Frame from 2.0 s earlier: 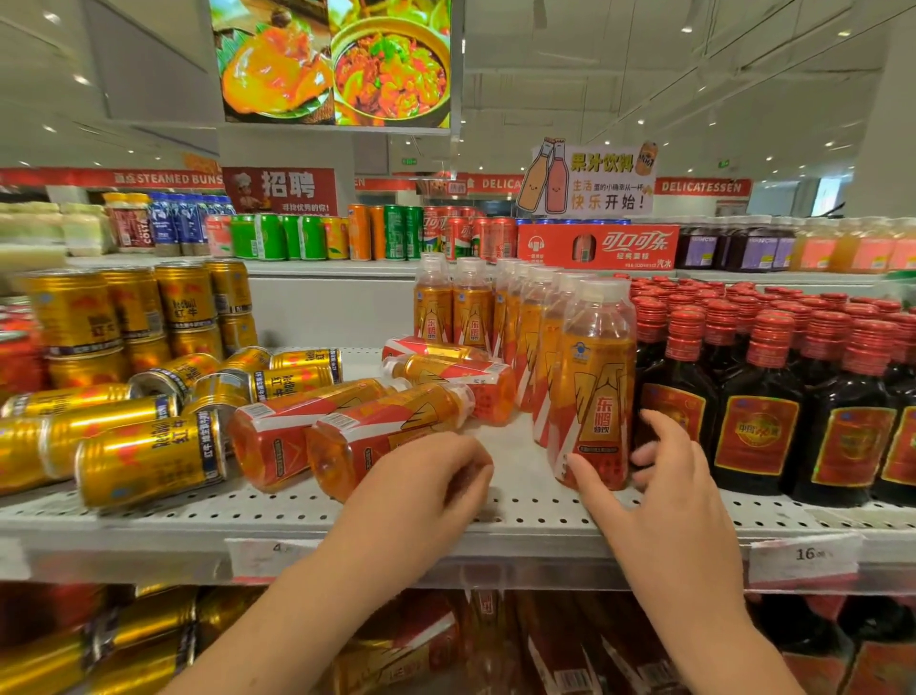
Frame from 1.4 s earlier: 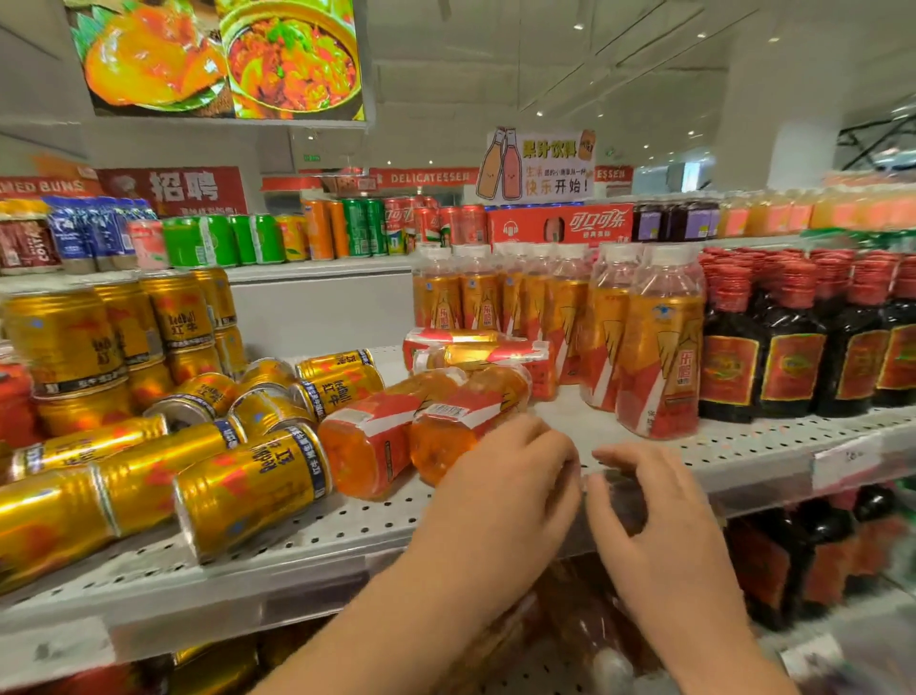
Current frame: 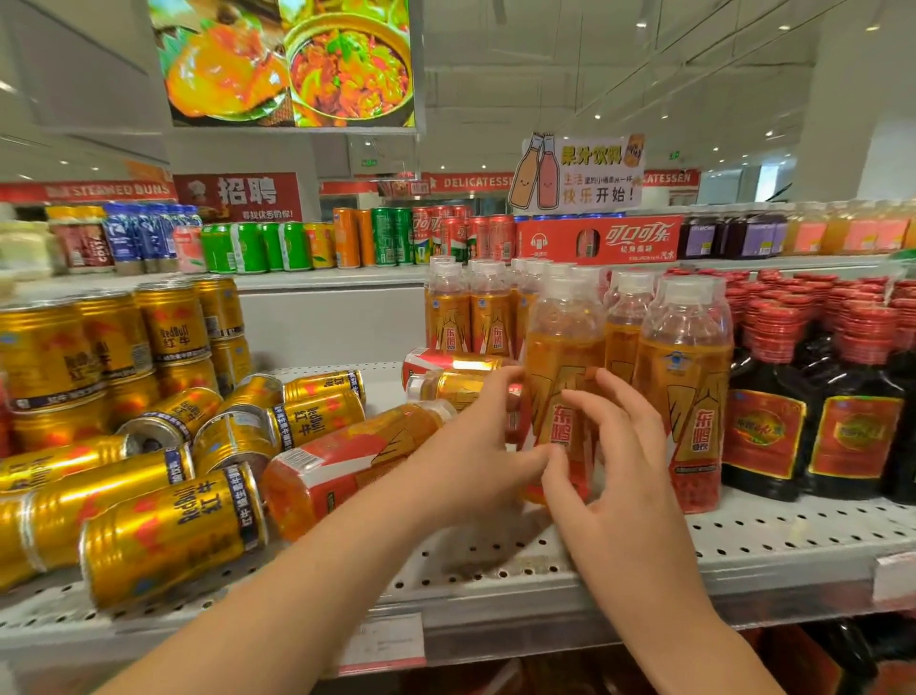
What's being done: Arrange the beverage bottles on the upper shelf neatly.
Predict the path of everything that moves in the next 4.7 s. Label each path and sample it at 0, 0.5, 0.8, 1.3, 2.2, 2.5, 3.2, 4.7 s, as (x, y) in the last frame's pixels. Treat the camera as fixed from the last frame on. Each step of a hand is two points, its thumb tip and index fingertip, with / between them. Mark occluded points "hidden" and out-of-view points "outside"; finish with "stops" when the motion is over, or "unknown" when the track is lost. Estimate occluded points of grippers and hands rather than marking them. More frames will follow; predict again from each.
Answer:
orange energy drink bottle: (461, 391) (461, 391) (481, 396) (482, 390) (526, 377) (587, 402) (582, 397) (582, 397)
orange energy drink bottle: (351, 461) (351, 461) (351, 461) (351, 461) (351, 461) (352, 467) (356, 480) (479, 377)
orange energy drink bottle: (451, 364) (451, 364) (451, 364) (451, 364) (451, 364) (451, 364) (451, 364) (430, 373)
left hand: (568, 446)/(542, 362) (456, 367)/(463, 347) (466, 381)/(466, 370) (465, 393)/(456, 368) (575, 267)/(533, 228) (657, 322)/(597, 270) (425, 455)/(365, 449) (414, 367)/(422, 337)
right hand: (547, 453)/(555, 394) (545, 462)/(564, 407) (536, 456)/(540, 440) (537, 458)/(535, 467) (566, 476)/(573, 420) (563, 515)/(553, 481) (434, 499)/(428, 471) (518, 510)/(506, 524)

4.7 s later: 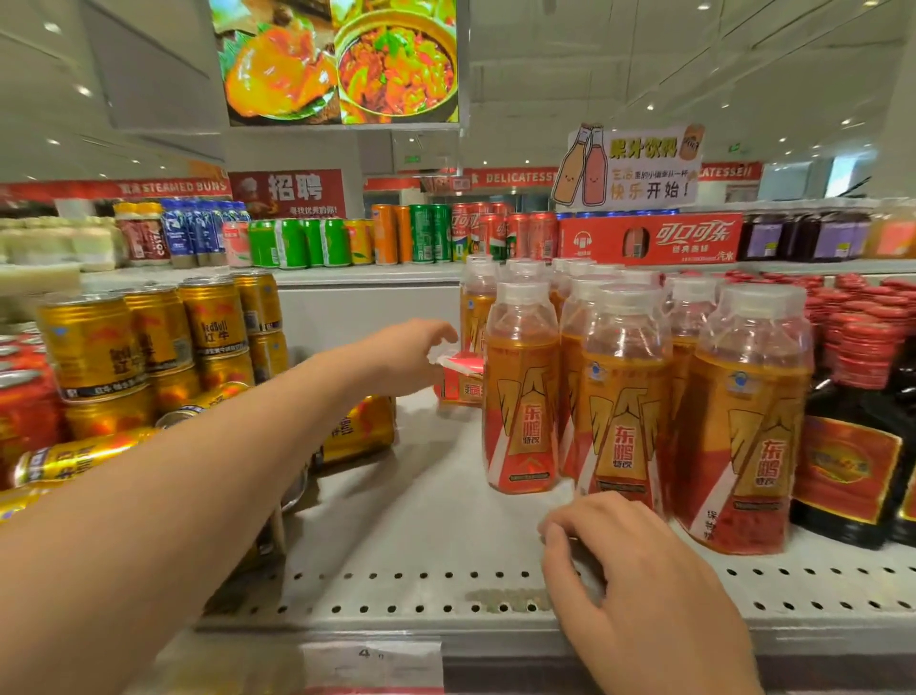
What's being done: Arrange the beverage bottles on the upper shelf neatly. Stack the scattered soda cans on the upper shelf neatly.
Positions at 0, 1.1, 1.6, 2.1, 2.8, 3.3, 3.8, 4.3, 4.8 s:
orange energy drink bottle: (462, 377) (442, 384) (439, 392) (543, 425) (537, 420) stops
gold Red Bull can: (227, 535) (227, 535) (227, 535) (227, 535) (227, 535) (172, 530) (166, 532) (180, 499) (207, 519)
left hand: (447, 371)/(456, 340) (470, 383)/(442, 391) (469, 417)/(419, 391) (553, 475)/(531, 413) (307, 564)/(320, 528) (90, 625)/(124, 611) (61, 638)/(97, 631) outside outside
right hand: (552, 540)/(538, 551) (560, 559)/(556, 575) (557, 556)/(559, 579) (561, 561)/(560, 570) (420, 594)/(403, 557) (241, 570)/(231, 471) (183, 581)/(205, 447) (193, 536)/(244, 443) (213, 499)/(277, 456)

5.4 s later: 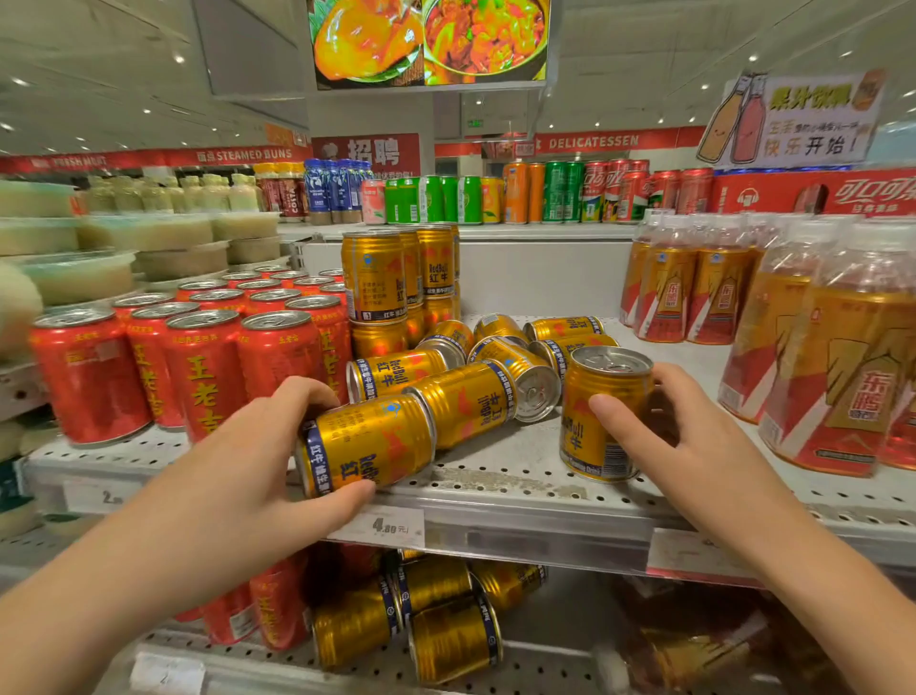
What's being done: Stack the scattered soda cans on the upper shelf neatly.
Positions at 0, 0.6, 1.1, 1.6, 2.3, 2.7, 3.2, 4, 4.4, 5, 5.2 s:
gold Red Bull can: (605, 413) (606, 409) (642, 403) (655, 401) (685, 388) stops
gold Red Bull can: (366, 444) (533, 302) (636, 294) (667, 296) (705, 294) stops
gold Red Bull can: (462, 401) (462, 401) (462, 401) (462, 401) (465, 395) (458, 399) (460, 402) (453, 410) (473, 387) (627, 290) (645, 295)
gold Red Bull can: (515, 377) (515, 377) (515, 377) (515, 377) (515, 377) (509, 369) (514, 376) (547, 400) (565, 414) (628, 413) (644, 411)
left hand: (376, 501)/(348, 418) (564, 341)/(525, 270) (663, 316)/(634, 282) (685, 319)/(658, 296) (477, 403)/(460, 363) (468, 414)/(453, 364) (477, 431)/(452, 366) (465, 437)/(452, 373) (498, 406)/(466, 391) (656, 282)/(610, 245) (667, 298)/(631, 255)
right hand: (611, 394)/(609, 368) (592, 409)/(613, 364) (615, 389)/(658, 369) (628, 385)/(667, 357) (535, 402)/(536, 365) (524, 344)/(532, 337) (509, 421)/(539, 338) (538, 397)/(573, 340) (538, 419)/(613, 348) (612, 429)/(627, 380) (635, 433)/(662, 381)

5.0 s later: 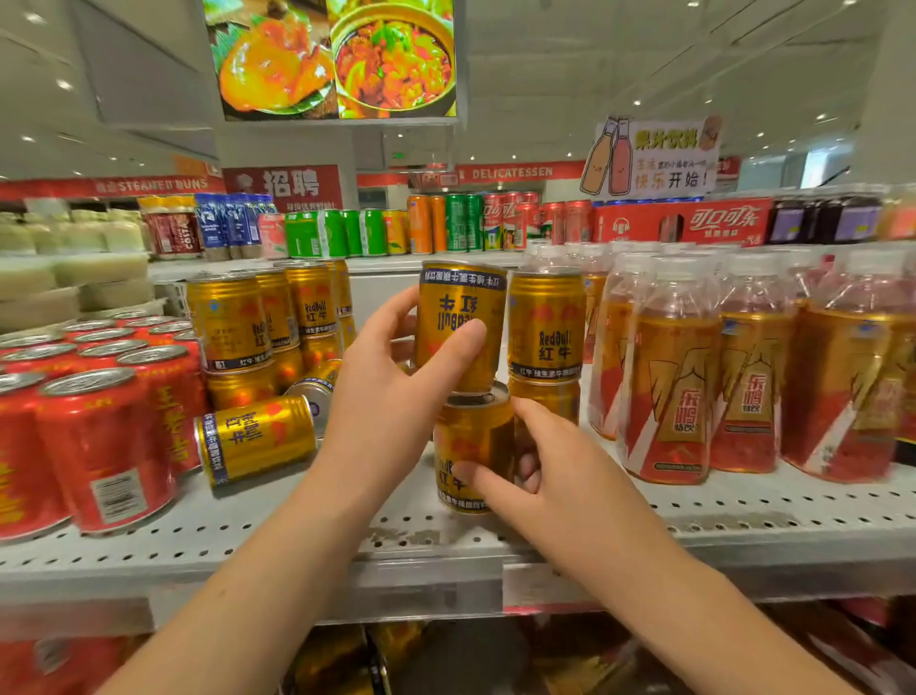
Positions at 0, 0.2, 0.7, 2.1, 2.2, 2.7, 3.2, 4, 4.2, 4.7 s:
gold Red Bull can: (459, 327) (477, 331) (474, 326) (467, 323) (471, 319) (475, 310) stops
gold Red Bull can: (474, 449) (486, 446) (488, 443) (466, 425) (470, 415) (471, 389) stops
gold Red Bull can: (427, 391) (427, 391) (427, 391) (427, 391) (427, 391) (427, 391) (427, 391) (409, 401) (410, 398) (409, 432)
gold Red Bull can: (431, 360) (431, 360) (431, 360) (431, 360) (431, 360) (431, 360) (451, 353) (396, 320) (382, 324) (366, 319)
left hand: (478, 319)/(446, 282) (490, 334)/(463, 293) (483, 340)/(460, 303) (471, 398)/(453, 380) (477, 391)/(456, 377) (417, 334)/(420, 323) (459, 363)/(442, 342) (414, 318)/(392, 306) (400, 322)/(377, 309) (379, 307)/(372, 291)
right hand: (456, 468)/(478, 413) (475, 470)/(508, 412) (476, 468)/(503, 407) (467, 440)/(484, 473) (477, 438)/(476, 457) (475, 446)/(467, 454) (451, 444)/(437, 436) (409, 385)/(404, 354) (414, 393)/(402, 359) (377, 432)/(440, 355)

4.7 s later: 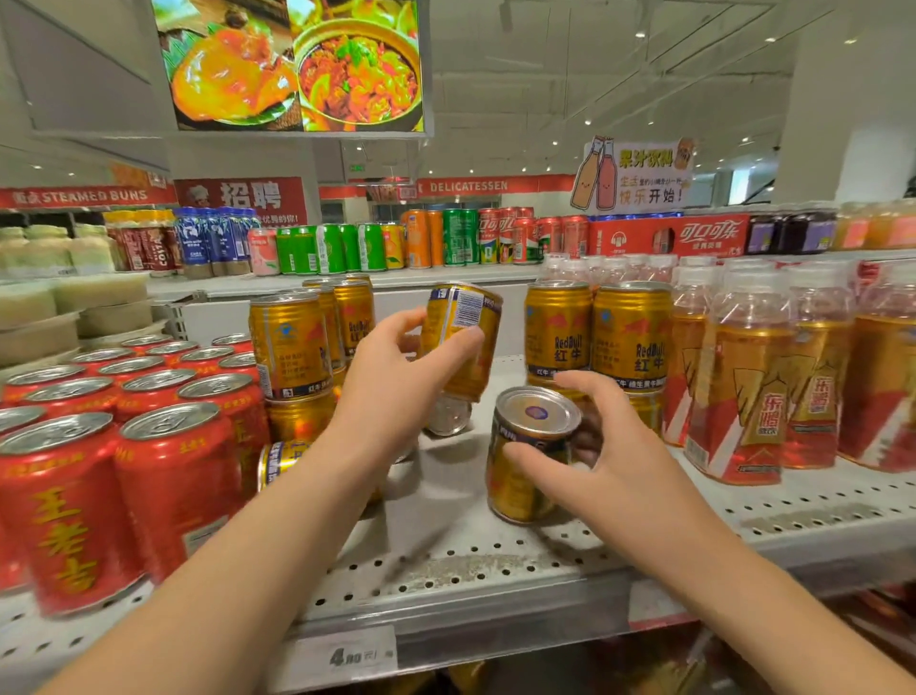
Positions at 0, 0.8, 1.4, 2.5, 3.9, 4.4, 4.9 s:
gold Red Bull can: (640, 413) (640, 413) (640, 413) (640, 413) (640, 413) (640, 413) (587, 427)
gold Red Bull can: (631, 335) (631, 335) (631, 335) (631, 335) (631, 335) (631, 335) (586, 335)
gold Red Bull can: (557, 330) (557, 330) (557, 330) (557, 330) (557, 330) (557, 330) (538, 329)
gold Red Bull can: (555, 387) (555, 387) (555, 387) (555, 387) (555, 387) (555, 387) (543, 413)
gold Red Bull can: (530, 454) (573, 459) (625, 464) (670, 472) (622, 474) (516, 452) (496, 443)
gold Red Bull can: (458, 340) (511, 400) (502, 412) (694, 359) (637, 358) (513, 348) (491, 344)
left hand: (476, 327)/(457, 311) (510, 393)/(467, 348) (521, 401)/(462, 371) (700, 328)/(654, 296) (653, 444)/(609, 382) (541, 415)/(498, 361) (519, 410)/(473, 362)
right hand: (510, 457)/(546, 373) (540, 485)/(591, 399) (604, 496)/(615, 403) (680, 477)/(695, 408) (640, 472)/(648, 419) (636, 414)/(687, 348) (576, 411)/(589, 377)

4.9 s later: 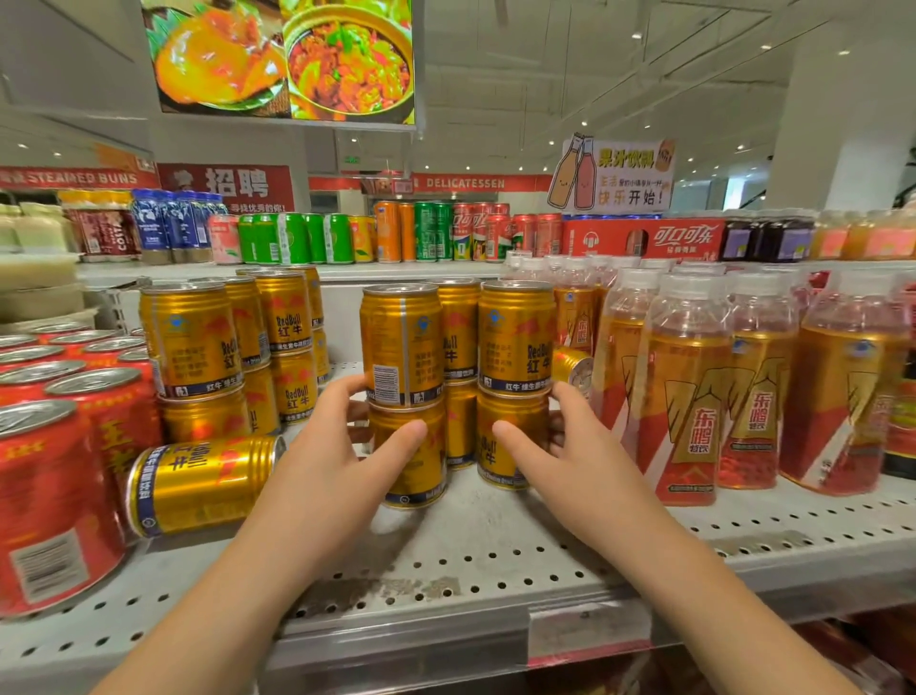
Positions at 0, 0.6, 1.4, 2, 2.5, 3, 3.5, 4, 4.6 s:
gold Red Bull can: (512, 437) (463, 403) stops
gold Red Bull can: (515, 338) (465, 330) stops
gold Red Bull can: (459, 330) (418, 324) stops
gold Red Bull can: (461, 421) (421, 413) stops
gold Red Bull can: (408, 453) (379, 442) stops
gold Red Bull can: (402, 345) (370, 341) stops
gold Red Bull can: (572, 370) (572, 370) (566, 369) (563, 349) (558, 377) (489, 440) (441, 463) (432, 461) (452, 456)
gold Red Bull can: (205, 484) (205, 484) (205, 484) (205, 484) (205, 484) (205, 484) (205, 484) (257, 478) (284, 495)
left hand: (426, 418)/(385, 364) (424, 402)/(388, 345) (545, 383)/(568, 335) (567, 367)/(548, 326) (582, 391)/(536, 358) (523, 447)/(486, 382) (346, 456)/(356, 426) (229, 491)/(258, 419) (293, 543)/(260, 439)
right hand: (495, 421)/(513, 384) (484, 429)/(511, 359) (714, 503)/(706, 504) (732, 512)/(717, 525) (718, 534)/(703, 515) (506, 513)/(534, 422) (438, 488)/(495, 410) (396, 482)/(411, 420) (419, 475)/(467, 399)

